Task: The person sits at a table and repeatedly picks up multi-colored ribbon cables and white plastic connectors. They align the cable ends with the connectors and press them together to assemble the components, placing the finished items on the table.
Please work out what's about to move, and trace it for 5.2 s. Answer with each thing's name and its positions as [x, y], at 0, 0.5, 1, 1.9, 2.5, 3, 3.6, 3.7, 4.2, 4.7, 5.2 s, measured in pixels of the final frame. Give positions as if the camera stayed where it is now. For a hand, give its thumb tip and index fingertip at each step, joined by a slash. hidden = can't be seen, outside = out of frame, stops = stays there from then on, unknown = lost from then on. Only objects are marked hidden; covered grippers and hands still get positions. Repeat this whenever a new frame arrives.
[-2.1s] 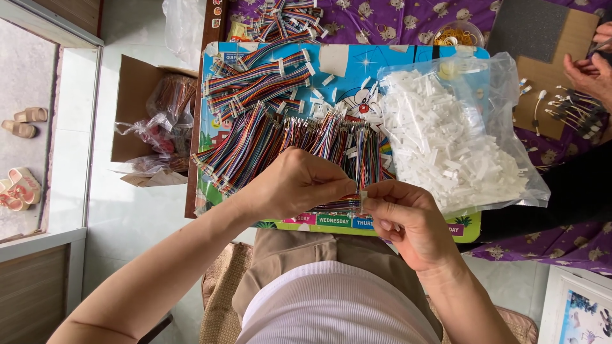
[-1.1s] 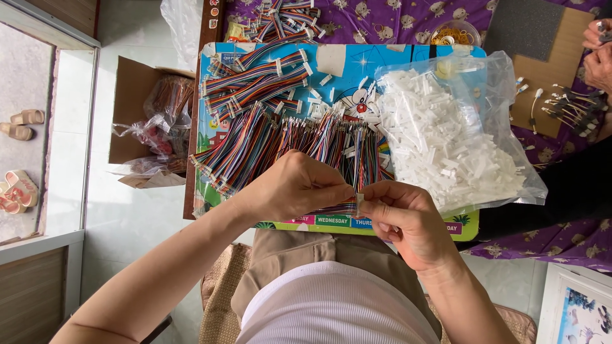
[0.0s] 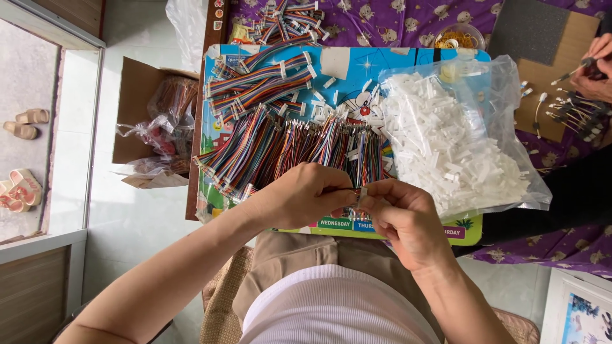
multicolored ribbon cable: [304, 203] [296, 196] [300, 186] [303, 183] [272, 100] [261, 93] stops
multicolored ribbon cable: hidden hidden hidden hidden [368, 175] [382, 140] [357, 140] [362, 145] [345, 169] [344, 201] [343, 204]
white plastic connector: [362, 195] [361, 194] [369, 190] [368, 187] [332, 139] [302, 98] stops
small bunch of white connectors: hidden hidden hidden hidden hidden [389, 223] hidden hidden hidden [410, 198] [407, 193]
left hand: [351, 194]/[341, 212] [349, 196]/[341, 203] [356, 193]/[349, 192] [351, 186]/[347, 193] [319, 121]/[320, 107] [372, 173]/[364, 183] [362, 142]/[375, 150] [367, 152]/[378, 164] [360, 137]/[366, 154] [386, 180]/[380, 194] [376, 182]/[365, 198]
right hand: [363, 205]/[364, 195] [361, 200]/[361, 193] [375, 193]/[367, 191] [372, 190]/[365, 186] [355, 211]/[368, 224] [381, 191]/[389, 213] [360, 206]/[352, 220] [362, 209]/[349, 219] [372, 198]/[378, 225] [390, 156]/[382, 171] [381, 154]/[370, 162]

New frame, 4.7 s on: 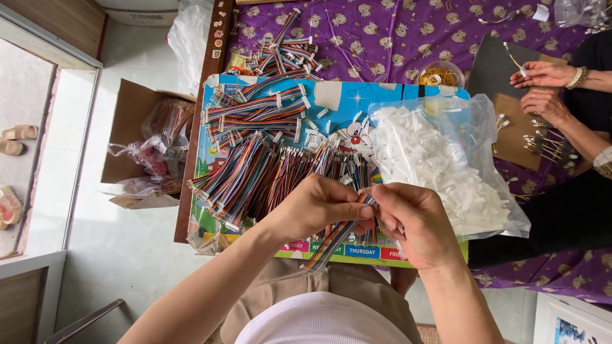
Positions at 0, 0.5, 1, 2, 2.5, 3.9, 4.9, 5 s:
multicolored ribbon cable: [337, 232] [336, 235] [327, 221] [315, 238] [302, 236] [304, 230] stops
white plastic connector: hidden hidden [383, 211] [367, 223] [364, 222] [364, 222] [358, 218] [356, 221]
small bunch of white connectors: [400, 229] [397, 224] [394, 220] [384, 247] [388, 243] [388, 222] hidden hidden
left hand: [376, 213]/[371, 227] [367, 214]/[357, 229] [361, 202]/[364, 208] [355, 235]/[358, 236] [350, 236]/[349, 236] [354, 232]/[350, 232] [352, 225]/[347, 236] [353, 230]/[349, 239]
right hand: [380, 189]/[372, 203] [372, 187]/[361, 194] [389, 192]/[370, 172] [367, 229]/[353, 216] [374, 226]/[362, 214] [370, 223]/[361, 215] [358, 225]/[357, 219] [356, 230]/[355, 223]

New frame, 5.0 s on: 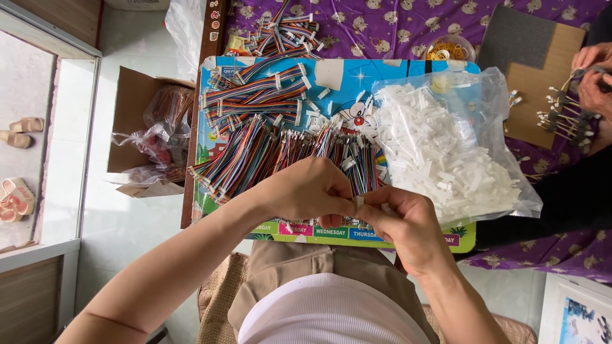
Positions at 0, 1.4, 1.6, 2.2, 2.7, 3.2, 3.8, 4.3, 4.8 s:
multicolored ribbon cable: [304, 210] [307, 206] [306, 206] [305, 206] [306, 206] [304, 203] [298, 199] [304, 205] [300, 208]
left hand: [355, 211]/[352, 220] [348, 194]/[328, 204] [347, 191]/[329, 202] [344, 199]/[327, 205] [348, 198]/[333, 208] [347, 197]/[338, 213] [349, 204]/[336, 222] [344, 190]/[328, 209] [340, 192]/[328, 209]
right hand: [359, 211]/[358, 204] [371, 203]/[364, 200] [370, 203]/[364, 201] [370, 204]/[362, 200] [370, 206]/[363, 201] [363, 206]/[361, 197] [353, 211]/[354, 207] stops

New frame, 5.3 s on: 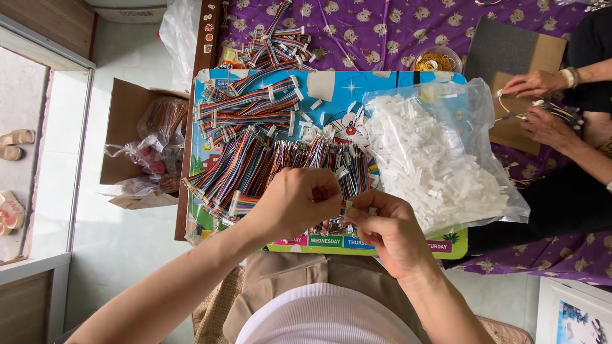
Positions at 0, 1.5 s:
multicolored ribbon cable: [287, 205] [245, 94]
white plastic connector: [348, 207] [293, 79]
small bunch of white connectors: [373, 212] [366, 181]
left hand: [336, 196]/[328, 205] [282, 113]/[280, 111]
right hand: [349, 214]/[349, 208] [378, 170]/[380, 156]

